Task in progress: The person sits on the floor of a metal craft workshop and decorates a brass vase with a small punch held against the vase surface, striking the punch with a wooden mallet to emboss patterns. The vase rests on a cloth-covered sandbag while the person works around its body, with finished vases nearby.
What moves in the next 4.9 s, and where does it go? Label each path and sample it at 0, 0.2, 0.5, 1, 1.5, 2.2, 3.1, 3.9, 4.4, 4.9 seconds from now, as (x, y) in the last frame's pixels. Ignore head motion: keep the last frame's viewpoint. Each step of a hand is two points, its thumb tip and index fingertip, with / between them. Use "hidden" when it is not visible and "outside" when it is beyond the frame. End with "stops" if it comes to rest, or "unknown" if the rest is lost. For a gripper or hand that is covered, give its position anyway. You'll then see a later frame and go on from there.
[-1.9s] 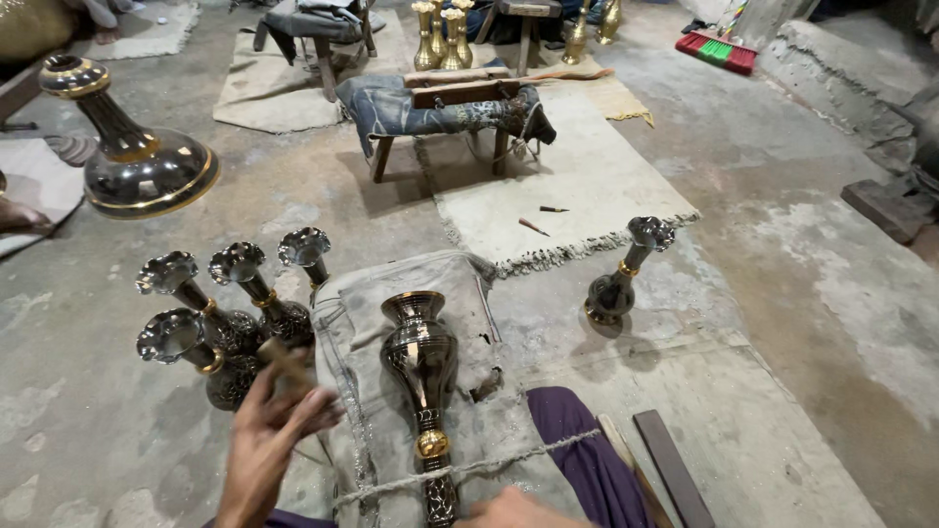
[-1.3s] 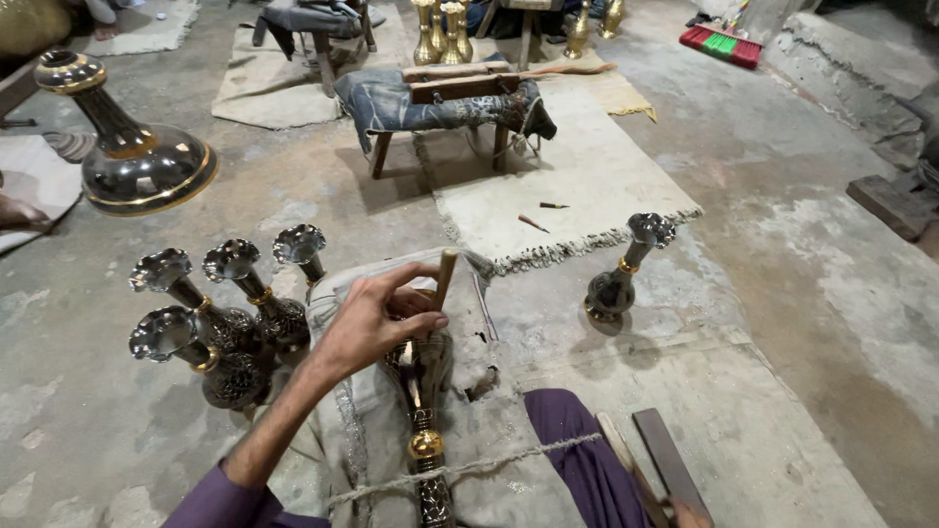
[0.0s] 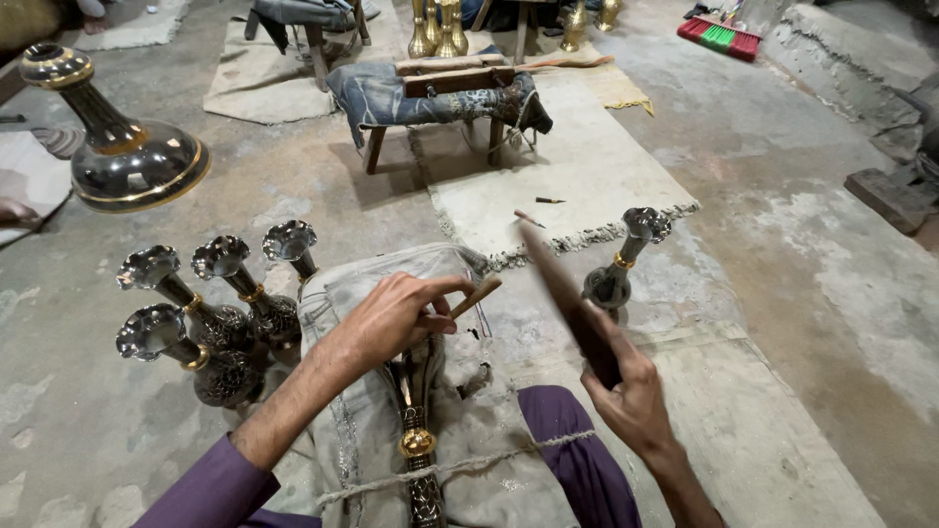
small metal punch: (469, 301) (472, 298) (476, 302) (485, 306) (497, 312) (509, 315) (508, 309) (530, 327) (537, 331) (542, 333)
wooden stick mallet: (569, 305) (570, 306) (576, 316) (569, 324) (586, 332) (606, 336) (642, 358) (645, 345) (645, 367) (621, 358)
left hand: (453, 326)/(471, 288) (458, 324)/(475, 289) (462, 326)/(478, 290) (467, 329)/(486, 293) (478, 339)/(497, 304) (490, 342)/(512, 306) (487, 337)/(506, 302) (510, 345)/(530, 314) (510, 350)/(533, 320) (511, 347)/(537, 320)
right hand: (586, 367)/(591, 310) (591, 368)/(594, 309) (587, 374)/(593, 310) (600, 390)/(603, 321) (613, 393)/(615, 330) (630, 392)/(636, 332) (590, 426)/(599, 403) (638, 391)/(652, 340) (634, 399)/(645, 355) (641, 405)/(656, 352)

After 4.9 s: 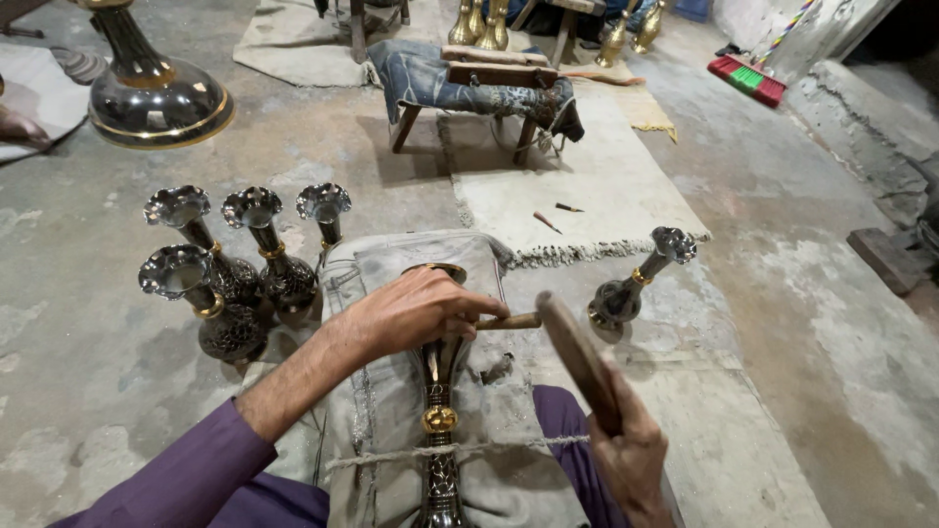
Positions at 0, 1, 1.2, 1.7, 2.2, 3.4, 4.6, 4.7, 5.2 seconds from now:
small metal punch: (506, 323) (497, 329) (498, 329) (480, 263) (505, 283) (458, 253) (428, 267) (430, 264) (460, 254)
wooden stick mallet: (582, 365) (651, 376) (642, 374) (660, 350) (613, 306) (593, 233) (503, 194) (527, 207) (579, 241)
left hand: (474, 331)/(503, 310) (469, 337)/(499, 313) (463, 329)/(499, 315) (473, 295)/(482, 254) (481, 303)/(508, 274) (461, 280)/(457, 249) (447, 289)/(428, 258) (448, 287)/(429, 258) (461, 286)/(460, 251)
right hand: (595, 415)/(617, 365) (623, 399)/(647, 359) (624, 400)/(648, 355) (571, 382)/(593, 341) (596, 355)/(618, 304) (612, 253)/(579, 185) (555, 214)/(510, 167) (559, 215)/(509, 166) (612, 261)/(572, 205)

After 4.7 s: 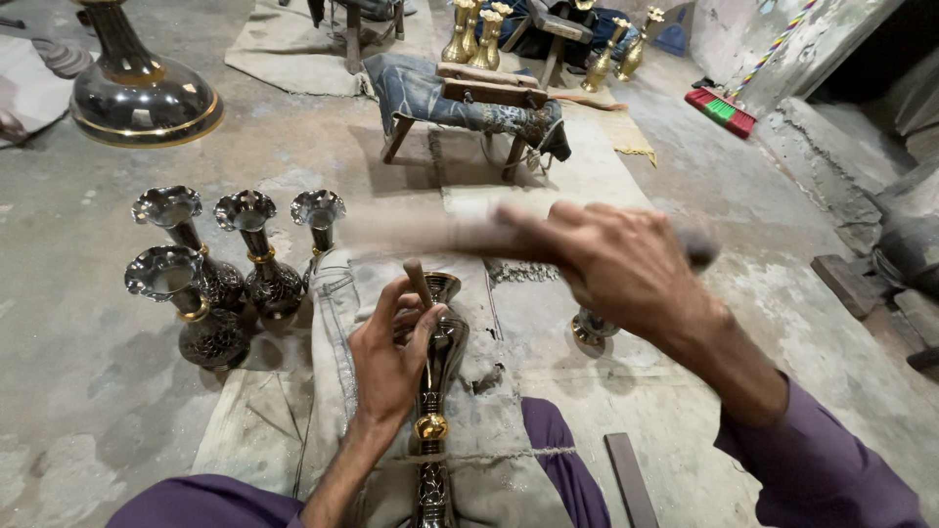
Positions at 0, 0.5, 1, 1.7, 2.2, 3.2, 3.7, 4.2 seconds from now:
small metal punch: (421, 286) (451, 277) (495, 313) (490, 303) (470, 285) (412, 286) (398, 286) (406, 280)
wooden stick mallet: (521, 235) (568, 268) (554, 327) (568, 318) (579, 262) (533, 219) (482, 200) (477, 200)
left hand: (439, 310)/(420, 281) (452, 309)/(452, 274) (468, 335)/(496, 306) (465, 328)/(490, 295) (454, 315)/(465, 273) (433, 308)/(415, 279) (425, 307)/(399, 281) (429, 304)/(406, 273)
right hand: (551, 243)/(505, 195) (600, 289)/(563, 234) (585, 377)/(578, 319) (592, 359)/(601, 313) (603, 298)/(595, 243) (581, 248)/(527, 179) (522, 218)/(464, 167) (530, 225)/(468, 166)

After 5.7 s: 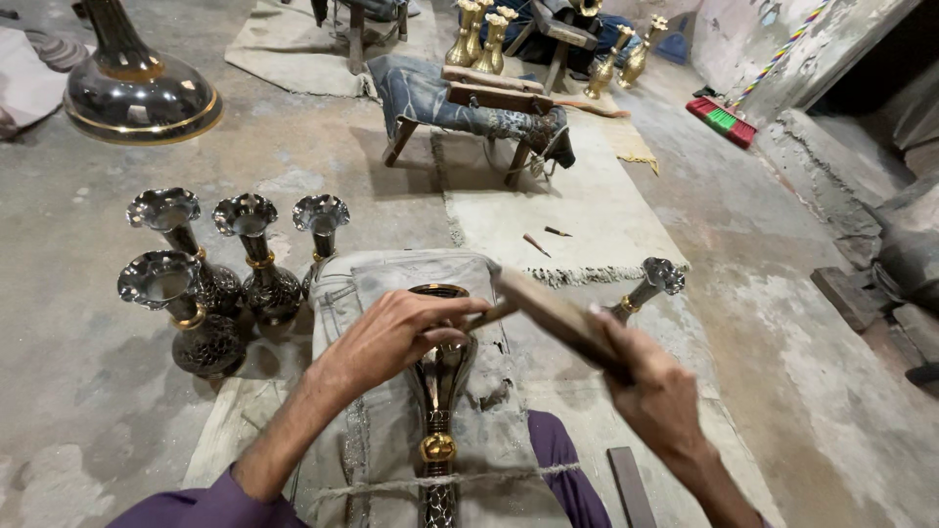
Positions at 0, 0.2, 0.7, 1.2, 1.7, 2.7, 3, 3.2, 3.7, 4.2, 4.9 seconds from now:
small metal punch: (487, 315) (476, 303) (443, 287) (418, 290) (406, 307) (393, 301) (402, 293) (409, 290) (402, 296) (435, 292) (479, 326)
wooden stick mallet: (569, 327) (613, 284) (573, 207) (561, 232) (531, 234) (524, 222) (546, 220) (541, 210) (563, 240) (605, 365) (626, 334)
left hand: (464, 343)/(490, 306) (458, 335)/(475, 292) (445, 321)/(445, 278) (435, 320)/(416, 284) (431, 329)/(409, 300) (417, 321)/(391, 292) (422, 319)/(400, 286) (424, 323)/(410, 279) (419, 326)/(403, 288) (437, 326)/(432, 269) (455, 351)/(486, 310)
right hand: (607, 364)/(613, 311) (611, 336)/(618, 282) (606, 271)/(596, 193) (578, 225)/(514, 202) (548, 234)/(475, 204) (522, 207)/(454, 179) (548, 208)/(486, 192) (568, 207)/(513, 173) (571, 230)/(512, 206) (518, 402)/(540, 376) (614, 376)/(645, 333)

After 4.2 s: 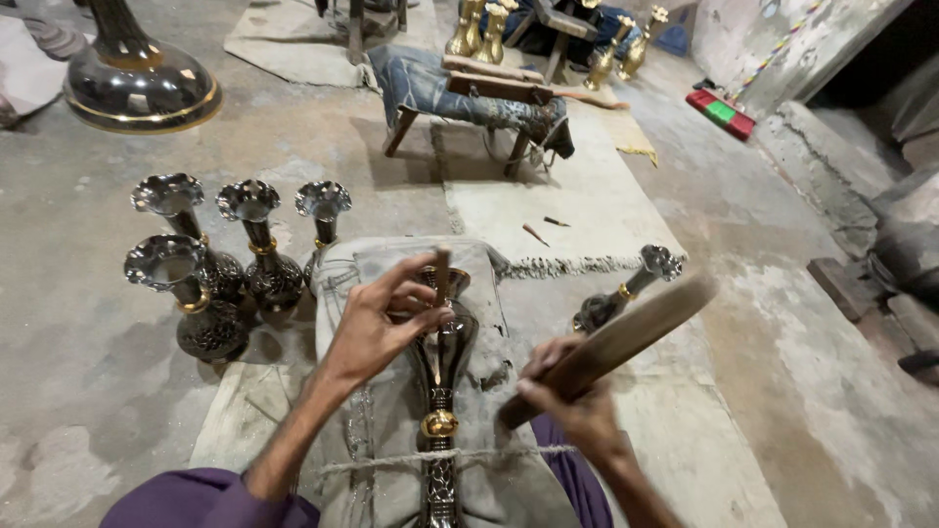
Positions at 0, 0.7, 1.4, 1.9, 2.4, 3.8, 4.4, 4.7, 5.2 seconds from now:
small metal punch: (442, 280) (486, 313) (472, 296) (448, 288) (424, 297) (494, 326) (468, 293) (472, 302) (482, 307)
wooden stick mallet: (609, 352) (629, 322) (583, 279) (543, 237) (514, 227) (588, 372) (586, 313) (598, 294) (621, 280)
left hand: (444, 314)/(438, 258) (461, 338)/(492, 298) (460, 324)/(471, 278) (450, 318)/(446, 276) (445, 323)/(427, 287) (474, 334)/(511, 316) (455, 325)/(463, 277) (459, 330)/(468, 284) (465, 331)/(479, 289)
right hand: (523, 388)/(544, 363) (617, 363)/(648, 320) (621, 319)/(617, 268) (604, 279)/(563, 216) (582, 259)/(534, 202) (599, 409)/(611, 372) (611, 363)/(611, 304) (639, 343)/(629, 280) (630, 343)/(629, 275)

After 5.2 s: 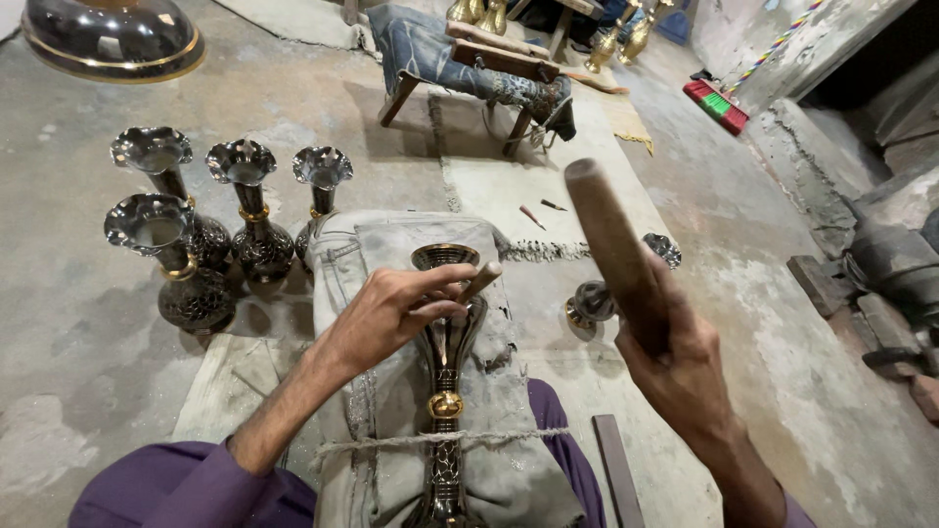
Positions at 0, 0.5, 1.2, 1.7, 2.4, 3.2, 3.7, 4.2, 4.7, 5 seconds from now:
small metal punch: (477, 285) (476, 293) (496, 330) (479, 312) (481, 295) (435, 271) (422, 276) (341, 268) (363, 249) (433, 258)
wooden stick mallet: (622, 264) (608, 298) (593, 356) (597, 369) (608, 324) (606, 333) (569, 254) (475, 442) (424, 503) (506, 451)
partly engraved dark brass vase: (446, 371) (446, 371) (446, 371) (446, 371) (446, 371) (446, 371) (446, 371) (446, 371) (430, 360) (427, 366)
left hand: (459, 309)/(475, 267) (456, 316)/(478, 273) (452, 320)/(505, 313) (449, 313)/(489, 308) (456, 320)/(486, 281) (433, 303)/(437, 254) (426, 303)/(425, 260) (361, 298)/(340, 258) (378, 287)/(361, 239) (430, 295)/(431, 240)
right hand: (625, 328)/(631, 259) (632, 350)/(656, 286) (626, 375)/(627, 348) (616, 381)/(627, 346) (620, 361)/(636, 317) (625, 363)/(597, 292) (608, 279)/(577, 230) (521, 462)/(521, 432) (469, 496)/(466, 480) (506, 493)/(523, 448)

